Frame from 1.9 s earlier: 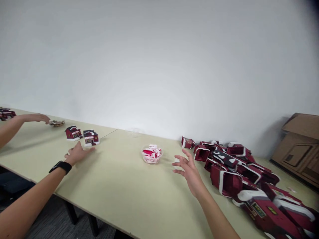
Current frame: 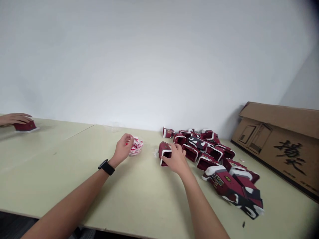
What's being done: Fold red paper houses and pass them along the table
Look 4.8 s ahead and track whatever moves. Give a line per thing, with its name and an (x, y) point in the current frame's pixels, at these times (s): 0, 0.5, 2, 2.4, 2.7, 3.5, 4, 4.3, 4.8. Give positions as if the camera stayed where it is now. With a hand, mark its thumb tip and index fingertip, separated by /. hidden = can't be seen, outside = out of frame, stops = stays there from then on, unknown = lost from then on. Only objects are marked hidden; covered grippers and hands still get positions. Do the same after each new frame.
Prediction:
red paper house: (165, 153) (160, 154) (155, 160) (154, 159) (154, 159) (156, 158) (155, 160) stops
small red and white striped paper piece: (129, 141) (142, 146) (146, 155) (142, 151) (145, 152) (148, 159) stops
left hand: (134, 138)/(133, 139) (144, 146)/(147, 147) (152, 156)/(149, 158) (143, 147)/(147, 152) (150, 152)/(151, 154) (150, 153)/(148, 157) (152, 157)/(147, 159) (151, 159)/(147, 159) (151, 156)/(146, 157)
right hand: (164, 156)/(167, 145) (160, 152)/(156, 149) (154, 158)/(160, 148) (154, 156)/(157, 149) (154, 155)/(158, 148) (154, 156)/(157, 148) (152, 164)/(155, 149) stops

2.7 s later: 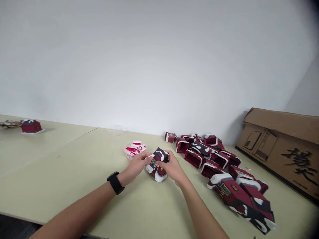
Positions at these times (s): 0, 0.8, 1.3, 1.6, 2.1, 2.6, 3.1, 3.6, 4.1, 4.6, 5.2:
red paper house: (159, 165) (161, 163) (160, 165) (159, 165) (159, 165) (159, 167) (158, 170) (107, 176) (27, 133) stops
red paper house: (193, 159) (193, 159) (193, 159) (193, 159) (193, 159) (193, 159) (193, 159) (193, 159) (193, 159) (192, 156) (164, 164)
small red and white striped paper piece: (149, 157) (151, 164) (154, 165) (154, 165) (154, 164) hidden hidden hidden hidden hidden hidden
left hand: (154, 157)/(155, 159) (154, 158)/(152, 162) (155, 162)/(151, 164) (155, 165)/(150, 164) (155, 161)/(150, 162) (158, 166)/(155, 159) (159, 169)/(156, 162) (111, 173)/(110, 164) (89, 161)/(89, 156) (137, 147)/(139, 146) (135, 149)/(136, 148)
right hand: (158, 161)/(161, 153) (157, 162)/(161, 153) (156, 170)/(158, 154) (157, 172)/(158, 154) (156, 170)/(158, 154) (158, 171)/(157, 157) (156, 175)/(154, 157) (154, 160)/(152, 157) (154, 164)/(151, 161) (189, 157)/(190, 152) (161, 169)/(165, 150)

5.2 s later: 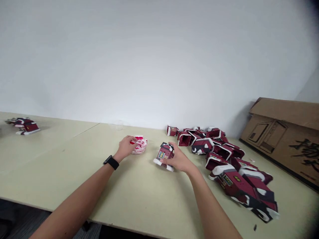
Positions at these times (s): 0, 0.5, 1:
red paper house: (164, 156) (159, 159) (159, 159)

